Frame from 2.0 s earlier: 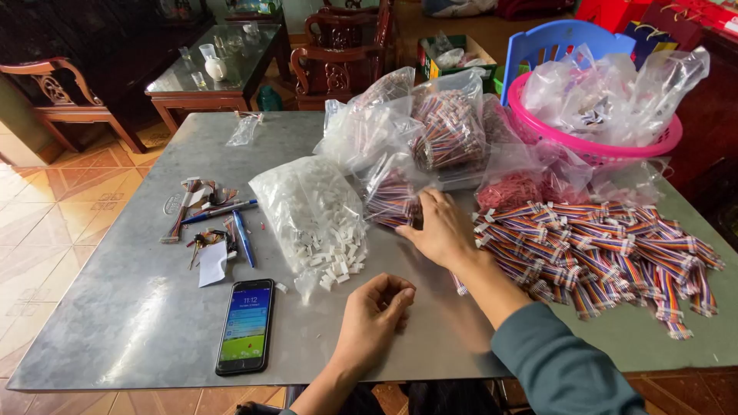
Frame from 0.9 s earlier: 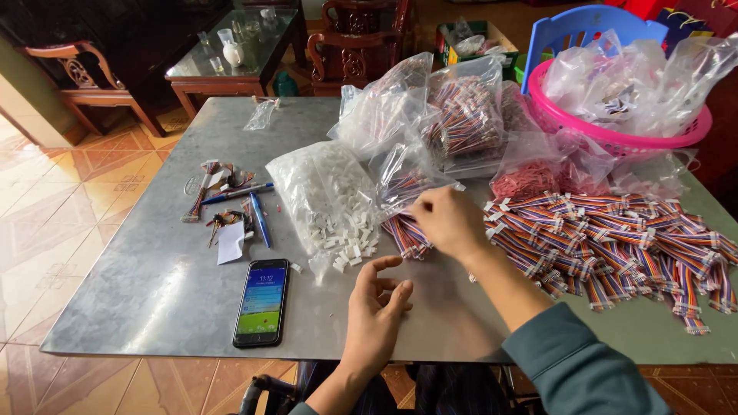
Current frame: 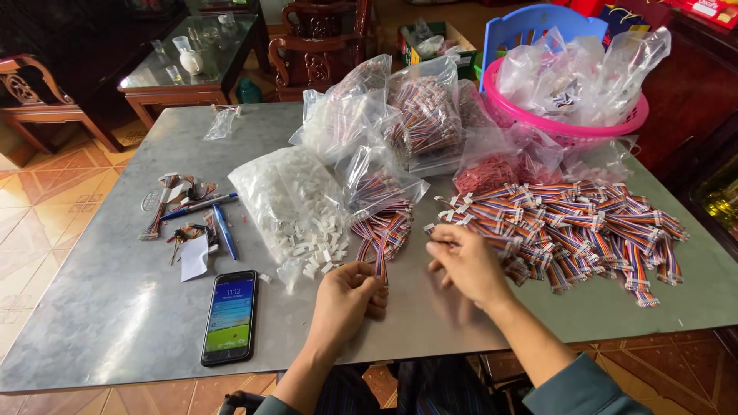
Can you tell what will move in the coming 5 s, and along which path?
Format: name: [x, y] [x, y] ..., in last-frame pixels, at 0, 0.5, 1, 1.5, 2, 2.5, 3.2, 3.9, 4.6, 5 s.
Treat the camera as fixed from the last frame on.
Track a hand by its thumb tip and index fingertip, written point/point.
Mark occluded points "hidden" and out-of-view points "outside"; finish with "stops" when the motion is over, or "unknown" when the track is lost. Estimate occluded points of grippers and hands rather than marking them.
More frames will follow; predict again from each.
multicolored ribbon cable: [379, 263] [356, 262] [375, 267] [388, 289] [399, 321] [401, 332] [406, 327] [408, 323] [406, 277] [407, 275]
small white plastic connector: hidden hidden hidden hidden hidden hidden hidden hidden [308, 274] [335, 276]
left hand: [381, 282]/[380, 284] [355, 285]/[355, 297] [379, 295]/[381, 298] [390, 317]/[393, 325] [391, 308]/[389, 300] [387, 301]/[382, 303] [392, 297]/[386, 301] [389, 293]/[387, 295] [324, 277]/[318, 263] [343, 269]/[334, 268]
right hand: [429, 248]/[428, 233] [369, 288]/[360, 282] [371, 287]/[370, 295] [381, 306]/[381, 310] [385, 305]/[388, 310] [385, 311]/[390, 319] [389, 308]/[395, 321] [390, 304]/[399, 315] [395, 275]/[395, 287] [393, 277]/[394, 290]

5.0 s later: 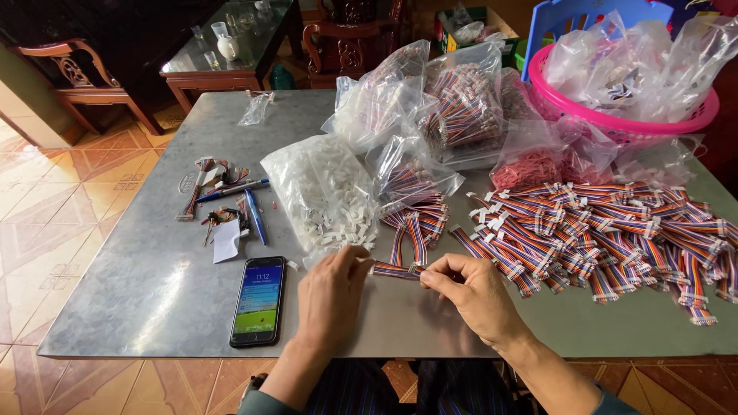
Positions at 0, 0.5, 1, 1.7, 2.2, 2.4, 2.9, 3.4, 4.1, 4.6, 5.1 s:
multicolored ribbon cable: [438, 274] [422, 277] [421, 278] [421, 279] [425, 281] [423, 280] [427, 281] stops
small white plastic connector: [363, 269] [400, 275] [401, 273] [405, 276] [410, 278] stops
left hand: [372, 263]/[363, 261] [404, 277]/[399, 263] [396, 270]/[402, 259] [400, 271]/[409, 265] [403, 273]/[411, 268] [401, 273]/[409, 267] [406, 285]/[412, 269] [410, 286]/[416, 276] [406, 287]/[414, 276] [404, 277]/[412, 276] [406, 276]/[408, 295]
right hand: [423, 274]/[424, 289] [420, 275]/[415, 283] [418, 280]/[416, 285] [420, 281]/[418, 287] [420, 281]/[424, 297] [419, 282]/[424, 296] [425, 283]/[430, 301] [423, 286]/[425, 300] [418, 294]/[424, 303] [419, 287]/[422, 297] [419, 286]/[421, 298]

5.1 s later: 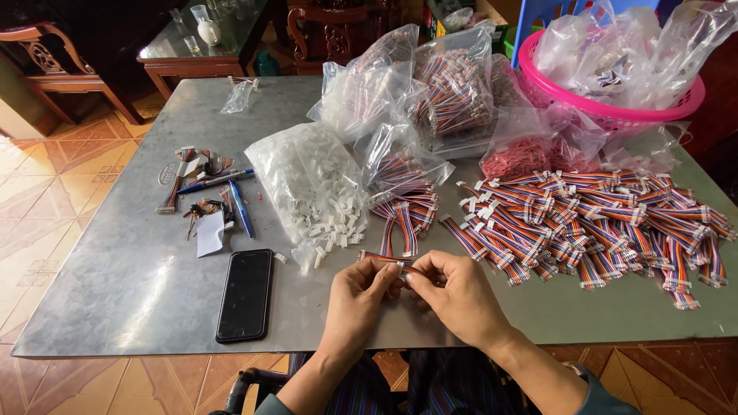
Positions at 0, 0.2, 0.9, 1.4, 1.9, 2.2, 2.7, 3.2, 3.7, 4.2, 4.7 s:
multicolored ribbon cable: [416, 274] [413, 272] [412, 274] [412, 279] [414, 279] [418, 281] [433, 271] [465, 233] stops
multicolored ribbon cable: [386, 258] [386, 258] [386, 258] [386, 258] [386, 258] [386, 258] [386, 258] [386, 258] [398, 257] [403, 277] [405, 258]
small white plastic connector: [401, 271] [398, 268] [401, 270] [405, 273] [410, 269] [413, 267] [418, 264] [457, 228] hidden hidden hidden
left hand: [396, 265]/[397, 285] [390, 259]/[401, 274] [392, 264]/[395, 278] [399, 269]/[401, 282] [396, 269]/[397, 286] [398, 270]/[398, 284] [401, 258]/[379, 253] [374, 270]/[366, 243] [381, 269]/[379, 262] [397, 291]/[392, 276] [407, 290]/[412, 294]
right hand: [409, 275]/[411, 287] [408, 275]/[409, 286] [406, 277]/[407, 286] [409, 278]/[406, 288] [403, 279]/[404, 293] [403, 285]/[412, 304] [422, 275]/[427, 286] [470, 241]/[468, 243] [413, 269]/[412, 240] [415, 265]/[421, 275] [399, 284]/[394, 279]

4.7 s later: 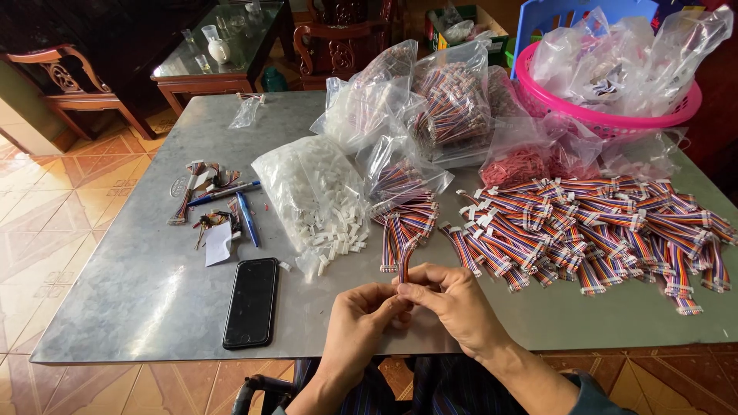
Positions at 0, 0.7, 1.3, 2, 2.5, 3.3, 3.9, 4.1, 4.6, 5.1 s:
multicolored ribbon cable: [405, 265] [416, 295] [417, 323] [397, 293] [423, 271] [409, 272] [410, 273] stops
small white plastic connector: hidden hidden hidden hidden [315, 265] [393, 270] [394, 270] [394, 270] [398, 275] [398, 279]
left hand: [407, 296]/[412, 300] [421, 317]/[419, 327] [406, 293]/[401, 295] [388, 280]/[386, 295] [325, 267]/[321, 267] [386, 266]/[394, 258] [387, 268]/[396, 260] [388, 267]/[395, 261] [393, 270]/[401, 265] [395, 280]/[402, 270]
right hand: [399, 290]/[394, 285] [406, 283]/[414, 295] [396, 302]/[402, 315] [391, 289]/[393, 301] [410, 272]/[411, 283] [406, 275]/[402, 275] [408, 276]/[403, 279] [408, 276]/[403, 279] [410, 277]/[414, 295] [408, 280]/[415, 292]

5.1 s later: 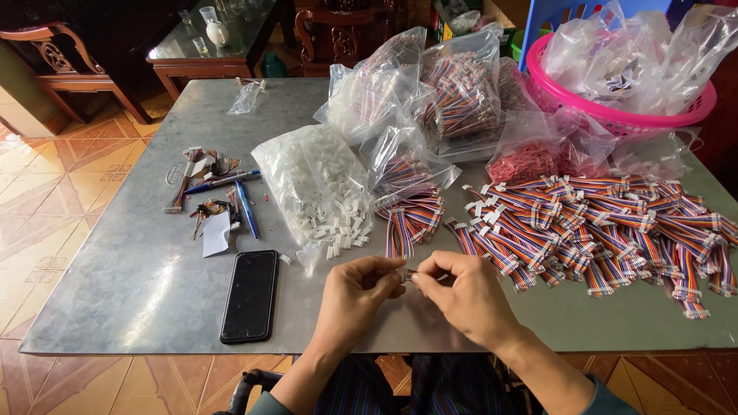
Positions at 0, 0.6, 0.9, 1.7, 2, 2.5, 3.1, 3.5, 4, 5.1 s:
multicolored ribbon cable: [416, 274] [419, 278] [418, 275] [412, 277] [415, 280] [468, 247] stops
multicolored ribbon cable: hidden hidden hidden hidden hidden hidden [412, 234] [444, 233] [412, 261] [417, 311]
small white plastic connector: [402, 274] [403, 275] [403, 275] [404, 273] [404, 272] [456, 224] stops
left hand: [399, 275]/[407, 265] [399, 274]/[408, 265] [398, 275]/[407, 262] [401, 269]/[400, 289] [398, 264]/[397, 281] [382, 261]/[385, 258] [411, 286]/[400, 261] [415, 281]/[410, 261] [412, 294]/[413, 298] [408, 283]/[407, 285]
right hand: [414, 276]/[421, 289] [413, 280]/[420, 291] [409, 279]/[415, 292] [405, 276]/[410, 292] [403, 280]/[402, 290] [468, 227]/[472, 205] [404, 214]/[411, 203] [438, 241]/[454, 237] [407, 285]/[404, 283] [404, 291]/[401, 305]

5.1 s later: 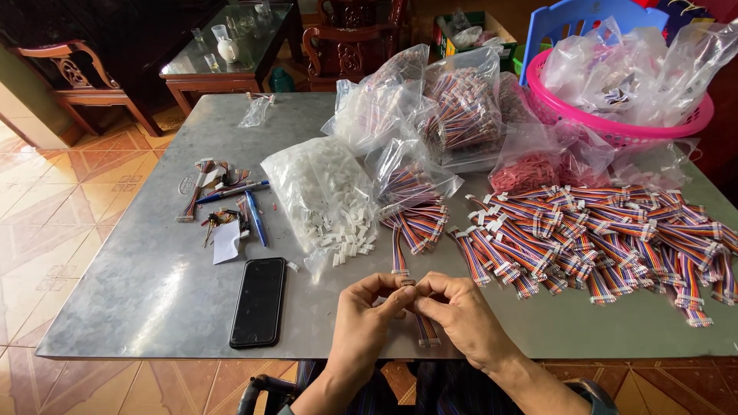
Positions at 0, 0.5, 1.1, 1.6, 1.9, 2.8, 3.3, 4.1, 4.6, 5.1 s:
multicolored ribbon cable: [421, 317] [409, 294] [428, 275] [429, 273] [423, 273] [422, 278] [425, 278] stops
small white plastic connector: hidden hidden [333, 258] [376, 267] [405, 273] [405, 270] [408, 273] [408, 276] [414, 282] [413, 282]
left hand: [412, 289]/[411, 291] [397, 279]/[396, 292] [348, 258]/[344, 255] [383, 272]/[380, 271] [407, 278]/[402, 269] [401, 271]/[406, 262] [403, 273]/[410, 266] [405, 275]/[409, 269] [408, 285]/[413, 271] [408, 283]/[414, 276]
right hand: [408, 297]/[405, 311] [401, 291]/[395, 292] [417, 276]/[418, 287] [421, 274]/[422, 287] [421, 274]/[413, 278] [419, 280]/[421, 290] [420, 278]/[424, 292] [421, 280]/[430, 295] [423, 285]/[430, 299] [422, 282]/[421, 294]

